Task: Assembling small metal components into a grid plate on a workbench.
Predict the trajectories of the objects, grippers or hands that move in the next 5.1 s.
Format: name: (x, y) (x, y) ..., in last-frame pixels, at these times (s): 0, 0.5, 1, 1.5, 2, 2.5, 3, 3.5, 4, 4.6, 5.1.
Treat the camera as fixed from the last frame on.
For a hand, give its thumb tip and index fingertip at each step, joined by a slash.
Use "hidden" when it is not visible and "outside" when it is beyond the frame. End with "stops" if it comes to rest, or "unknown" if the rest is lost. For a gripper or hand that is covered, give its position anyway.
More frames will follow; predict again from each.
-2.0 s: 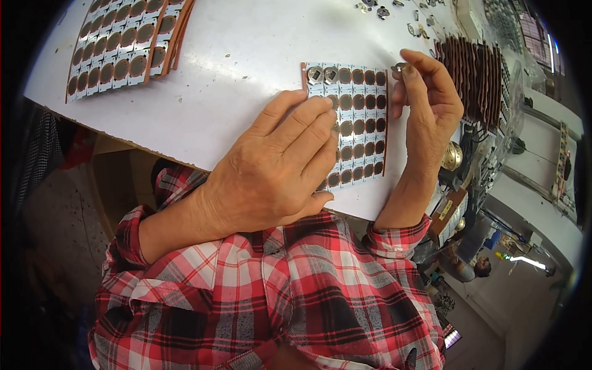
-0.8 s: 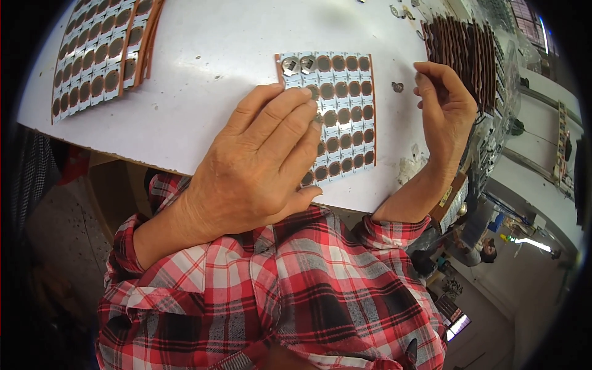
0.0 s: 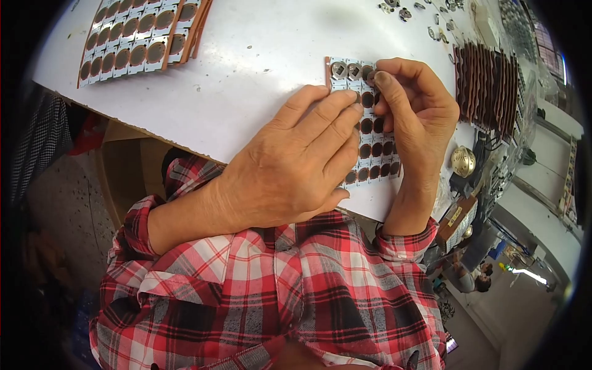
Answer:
light blue circuit board panel with round pads: (366, 123) (366, 122) (356, 105) (349, 99) (336, 124) (340, 125) (350, 120) (353, 123) (350, 123) stops
small round metal clip: (373, 76) (366, 72) (357, 72) stops
small round metal clip: hidden hidden hidden hidden (411, 57) (398, 69) (383, 74) (375, 83) (370, 76) (368, 74) (364, 67)
left hand: (330, 191)/(350, 137) (331, 188)/(351, 136) (334, 179)/(338, 130) (331, 174)/(328, 127) (333, 166)/(323, 138) (331, 159)/(323, 137) (329, 193)/(337, 136) (329, 196)/(342, 139) (331, 195)/(343, 136) (336, 193)/(341, 135) (336, 190)/(340, 130)
right hand: (379, 74)/(379, 63) (371, 74)/(373, 64) (402, 49)/(396, 34) (440, 51)/(437, 43) (409, 57)/(411, 55) (399, 69)/(400, 64) (386, 75)/(380, 62) (384, 83)/(380, 74) (374, 82)/(376, 73) (373, 79)/(371, 68) (406, 45)/(405, 32)

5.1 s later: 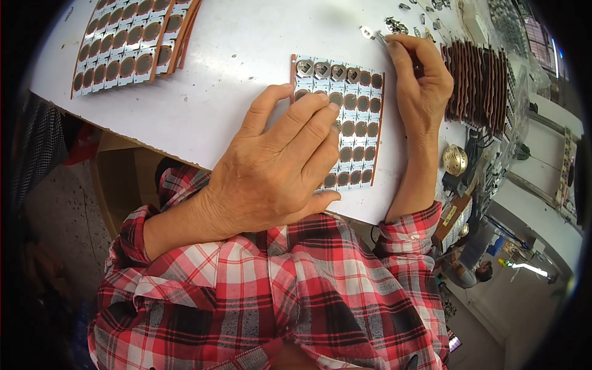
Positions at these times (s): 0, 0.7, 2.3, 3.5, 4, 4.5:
small round metal clip: (381, 38) (359, 94) (362, 72) (360, 66) stops
small round metal clip: hidden hidden hidden (360, 45) (386, 73) (370, 74)
right hand: (393, 47)/(392, 34) (379, 86)/(373, 75) (366, 74)/(367, 62) (373, 40)/(372, 34) (393, 66)/(389, 53) (372, 71)/(376, 62)

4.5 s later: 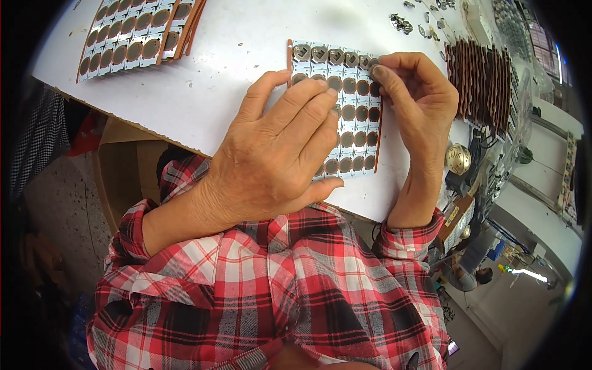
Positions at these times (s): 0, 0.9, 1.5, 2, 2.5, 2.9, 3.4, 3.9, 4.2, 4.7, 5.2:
light blue circuit board panel with round pads: (336, 109) (338, 104) (334, 102) (325, 94) (324, 93) (324, 94) (324, 96) (325, 95) (338, 114) stops
small round metal clip: (375, 68) (378, 60) (362, 46) stops
small round metal clip: hidden hidden hidden hidden (425, 49) (431, 61) (336, 116) (346, 80) (316, 82) (318, 86) (312, 89)
left hand: (329, 181)/(328, 119) (332, 179)/(329, 117) (330, 173)/(329, 116) (322, 162)/(323, 106) (320, 158)/(319, 104) (322, 159)/(320, 104) (333, 135)/(324, 107) (308, 182)/(316, 128) (319, 191)/(332, 153) (321, 176)/(326, 161) (324, 175)/(324, 166)
right hand: (377, 67)/(381, 58) (382, 65)/(382, 55) (389, 54)/(388, 43) (438, 68)/(441, 58) (425, 59)/(428, 44) (438, 63)/(440, 46) (363, 103)/(354, 73) (354, 80)/(354, 64) (325, 79)/(327, 62) (327, 85)/(329, 75) (324, 88)/(326, 82)

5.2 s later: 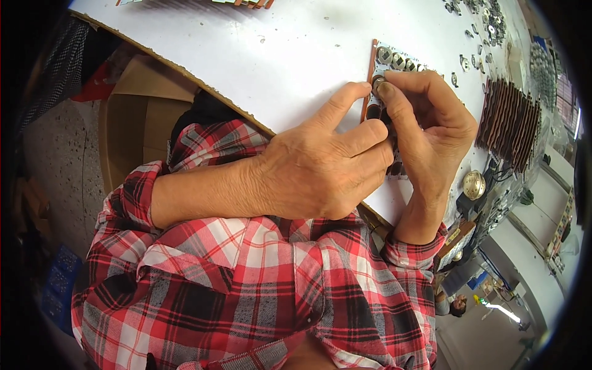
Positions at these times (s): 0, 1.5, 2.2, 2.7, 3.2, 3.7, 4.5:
small round metal clip: (378, 85) (365, 74) stops
small round metal clip: hidden (427, 87) (381, 80) stops
small round metal clip: hidden hidden hidden hidden (454, 102) (454, 99) (470, 94)
left hand: (359, 171)/(363, 163) (351, 172)/(371, 149) (354, 172)/(370, 148) (356, 166)/(365, 152) (356, 170)/(369, 144) (357, 172)/(372, 145) (353, 172)/(374, 145)
right hand: (386, 87)/(389, 82) (447, 80)/(435, 72) (389, 79)/(392, 67) (389, 85)/(389, 75) (461, 90)/(463, 79) (455, 99)/(455, 87) (472, 94)/(473, 80)

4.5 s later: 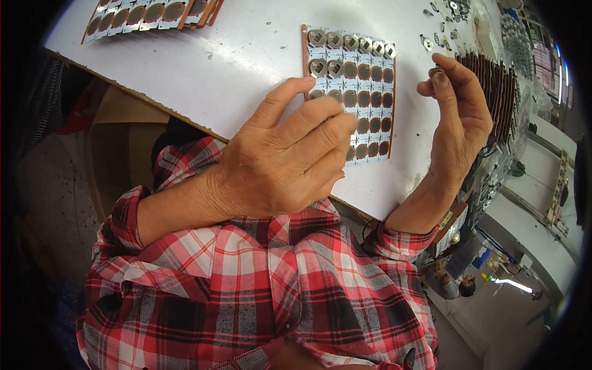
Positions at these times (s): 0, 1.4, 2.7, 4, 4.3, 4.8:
small round metal clip: (436, 72) (352, 72) stops
small round metal clip: hidden hidden (385, 78) (370, 76) stops
right hand: (437, 72)/(437, 58) (365, 80)/(364, 64) (391, 78)/(386, 54) (378, 77)/(385, 52) (377, 78)/(377, 57) (385, 75)/(383, 64)

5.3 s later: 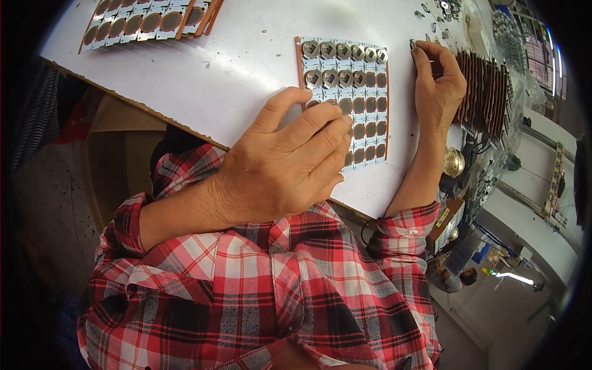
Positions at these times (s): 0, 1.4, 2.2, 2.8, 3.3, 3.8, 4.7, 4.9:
small round metal clip: (413, 44) (380, 77) (376, 82) (374, 76) (372, 79) stops
small round metal clip: hidden hidden hidden hidden hidden hidden (413, 76) (419, 89)
right hand: (419, 50)/(422, 42) (384, 80)/(384, 62) (382, 86)/(377, 74) (376, 75)/(382, 60) (376, 79)/(383, 56) (376, 76)/(380, 60) (417, 79)/(416, 68) (429, 85)/(430, 79)

